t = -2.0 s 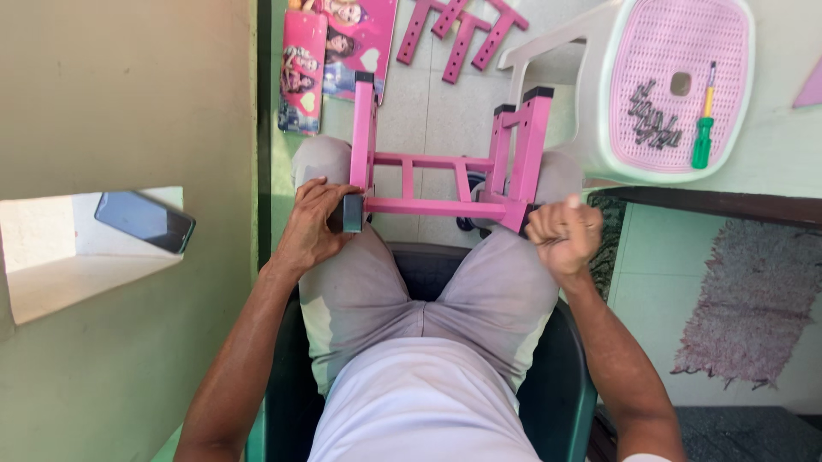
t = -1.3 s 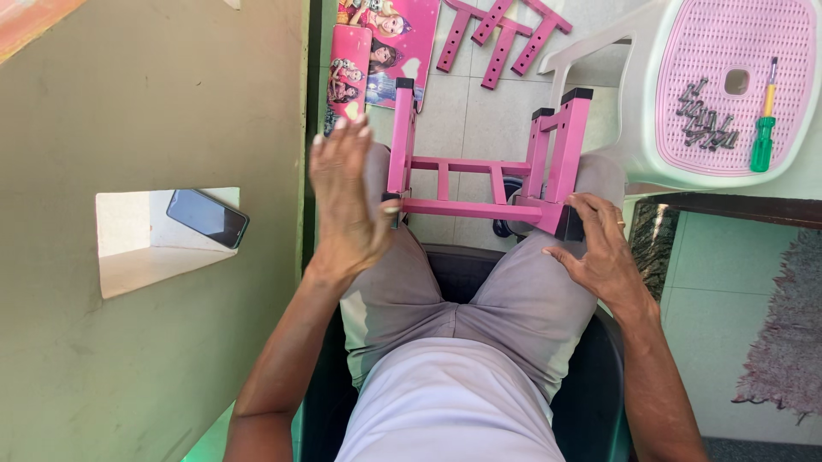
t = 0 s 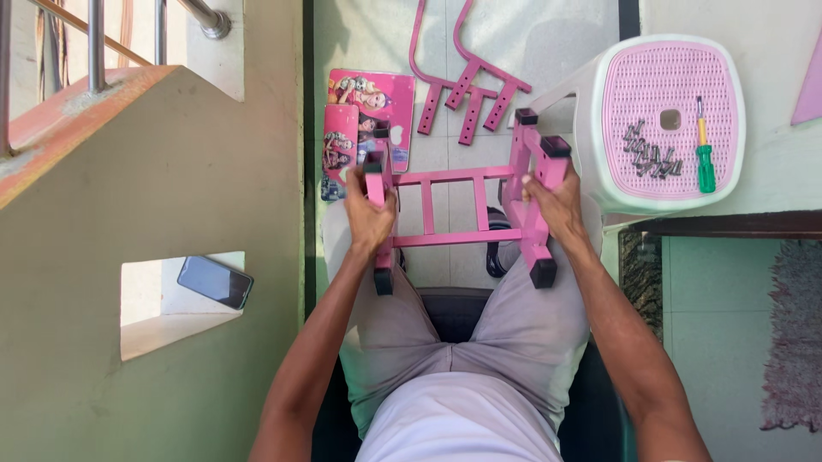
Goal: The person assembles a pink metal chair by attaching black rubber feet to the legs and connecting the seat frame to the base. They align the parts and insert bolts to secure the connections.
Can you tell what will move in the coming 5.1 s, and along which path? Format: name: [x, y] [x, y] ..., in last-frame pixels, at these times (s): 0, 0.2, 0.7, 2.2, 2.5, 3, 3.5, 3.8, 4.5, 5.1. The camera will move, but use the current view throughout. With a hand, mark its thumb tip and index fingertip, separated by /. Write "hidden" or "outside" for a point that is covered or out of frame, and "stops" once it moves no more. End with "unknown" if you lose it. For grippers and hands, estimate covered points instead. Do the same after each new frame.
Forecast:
pink metal chair base frame: [456, 203] [457, 180] [467, 172] [467, 243] [469, 242] [470, 242] [471, 241] [471, 242] [471, 243] [417, 168]
left hand: [388, 191]/[367, 171] [380, 217]/[349, 205] [388, 227]/[381, 211] [392, 277]/[384, 275] [392, 276]/[383, 273] [390, 274]/[383, 271] [391, 272]/[384, 269] [391, 273]/[384, 270] [389, 276]/[381, 272] [330, 246]/[321, 227]
right hand: [525, 180]/[533, 170] [548, 215]/[576, 181] [537, 247]/[585, 206] [560, 292]/[596, 247] [560, 290]/[596, 245] [560, 284]/[595, 241] [559, 281]/[595, 240] [559, 283]/[594, 240] [559, 282]/[595, 238] [535, 240]/[556, 163]

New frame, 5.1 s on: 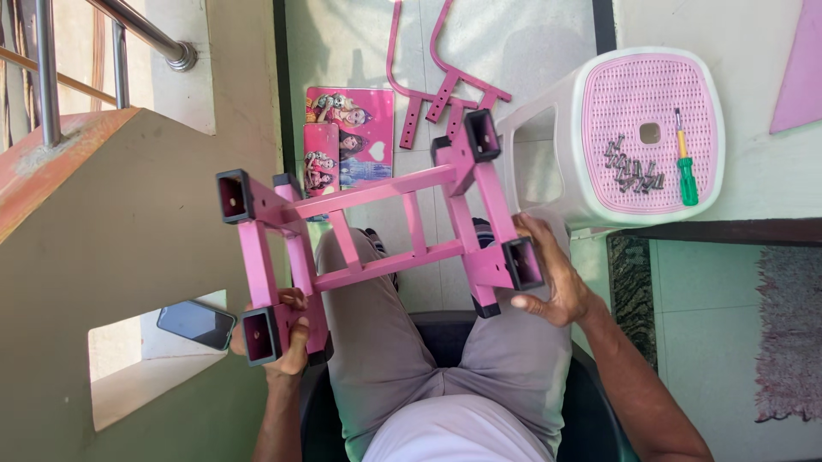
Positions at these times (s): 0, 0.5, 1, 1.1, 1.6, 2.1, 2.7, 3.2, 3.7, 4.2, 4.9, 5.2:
pink metal chair base frame: [383, 231] [325, 192] [347, 230] [344, 235] [376, 278] [414, 313] [415, 291] [417, 289] [422, 289] [424, 286] [420, 339] [422, 332]
pink curved seat support with two prongs: [457, 74] [457, 74] [598, 17] [613, 4] [626, 30] [758, 61] outside outside outside outside outside outside
left hand: [299, 318]/[288, 300] [278, 287]/[264, 277] [280, 347]/[262, 330] [277, 363]/[251, 349] [302, 423]/[284, 398] [323, 431]/[312, 416] [331, 386]/[325, 375] [339, 364]/[333, 352] [342, 373]/[337, 366] [342, 366]/[339, 357] [520, 428]/[500, 374] [559, 397]/[524, 327]
right hand: [511, 297]/[526, 216] [494, 145]/[515, 147] [601, 103]/[646, 102] [616, 93]/[633, 94] [618, 121]/[633, 118] [673, 197]/[694, 192] [755, 382]/[789, 376] [706, 407]/[730, 398] [675, 408]/[690, 407] [653, 413]/[668, 419] [709, 429]/[759, 446] [688, 430]/[723, 436]

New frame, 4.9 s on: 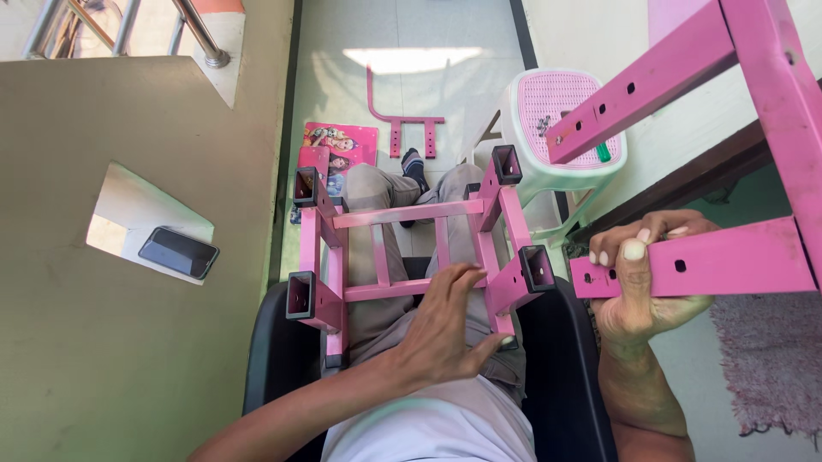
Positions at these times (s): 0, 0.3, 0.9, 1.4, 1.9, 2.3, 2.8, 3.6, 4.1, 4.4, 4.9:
pink curved seat support with two prongs: [771, 58] [738, 59] [651, 71] [631, 76] [638, 80] [617, 79] [617, 79] [622, 83] [604, 96] [597, 97] [572, 108]
left hand: [500, 340]/[479, 273] [532, 309]/[497, 238] [546, 319]/[526, 252] [547, 316]/[526, 252] [549, 318]/[528, 254] stops
right hand: [631, 235]/[665, 239] [617, 239]/[641, 239] [577, 224]/[581, 229] [570, 235]/[584, 226] [567, 235]/[581, 233] [566, 243]/[574, 233] [581, 262]/[589, 222] [578, 259]/[581, 227] [574, 268]/[582, 234] [570, 262]/[578, 227] [565, 264]/[564, 241]

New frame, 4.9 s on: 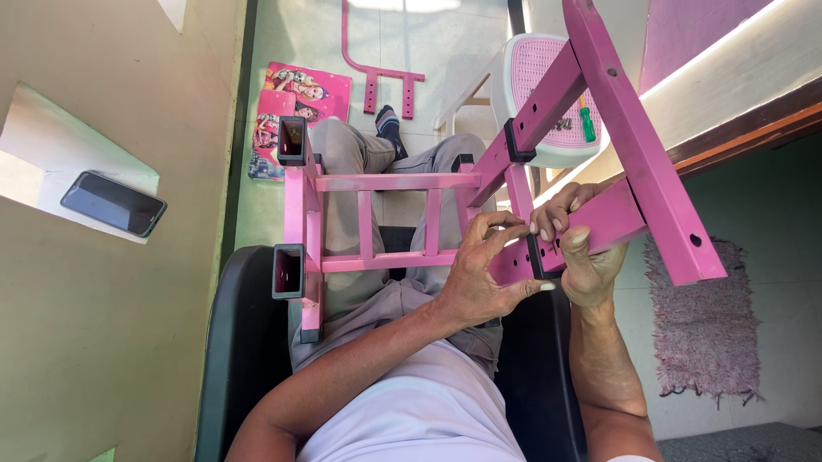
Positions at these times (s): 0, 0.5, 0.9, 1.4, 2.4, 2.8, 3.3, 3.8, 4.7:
pink metal chair base frame: [398, 221] [400, 219] [402, 224] [407, 225] [463, 214] [448, 198] [435, 164] [406, 179] [395, 175]
pink curved seat support with two prongs: [601, 71] [595, 77] [582, 75] [583, 74] outside outside outside [450, 50] [419, 53]
left hand: [547, 295]/[532, 231] [547, 294]/[532, 230] [549, 292]/[524, 220] [546, 291]/[538, 219] [411, 229]/[440, 151] [388, 205]/[437, 149] [371, 129]/[416, 92] [355, 108]/[387, 131] [345, 118]/[345, 151]
right hand: [577, 239]/[571, 217] [566, 253]/[561, 228] [557, 248]/[553, 222] [547, 256]/[553, 216] [580, 202]/[584, 140] [563, 122]/[523, 94] [526, 81]/[511, 74] [452, 121]/[445, 122] [433, 107]/[422, 116]

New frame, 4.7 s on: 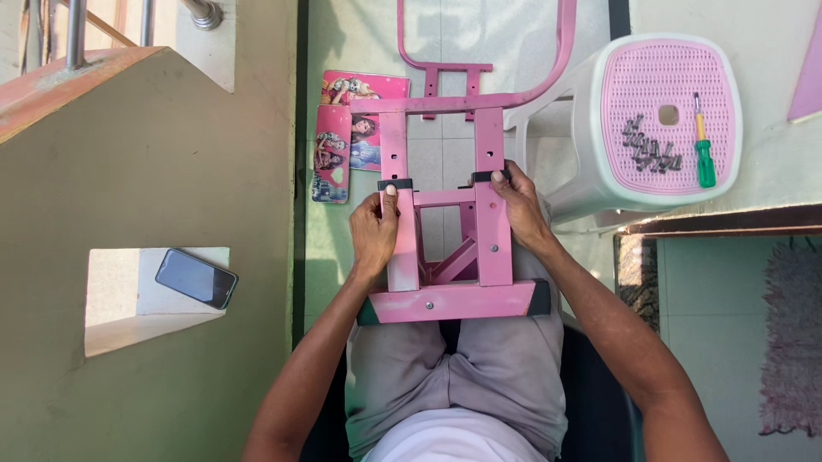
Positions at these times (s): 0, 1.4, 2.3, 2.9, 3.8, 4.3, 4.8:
pink curved seat support with two prongs: [480, 101] [464, 108] [462, 104] [461, 107] [456, 103] stops
left hand: [393, 189]/[394, 216] [418, 224]/[376, 190] [375, 149]/[397, 164] stops
right hand: [496, 173]/[482, 173] [475, 128]/[466, 140] [481, 125]/[463, 133] [480, 127]/[460, 133] [477, 121]/[457, 129] stops

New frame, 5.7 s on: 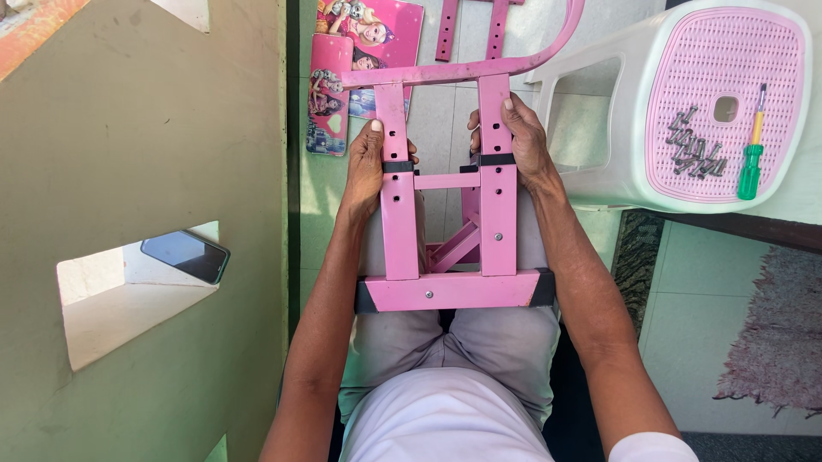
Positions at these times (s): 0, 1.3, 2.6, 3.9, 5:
pink metal chair base frame: [450, 236] [449, 228] [447, 217] [443, 225] [442, 224]

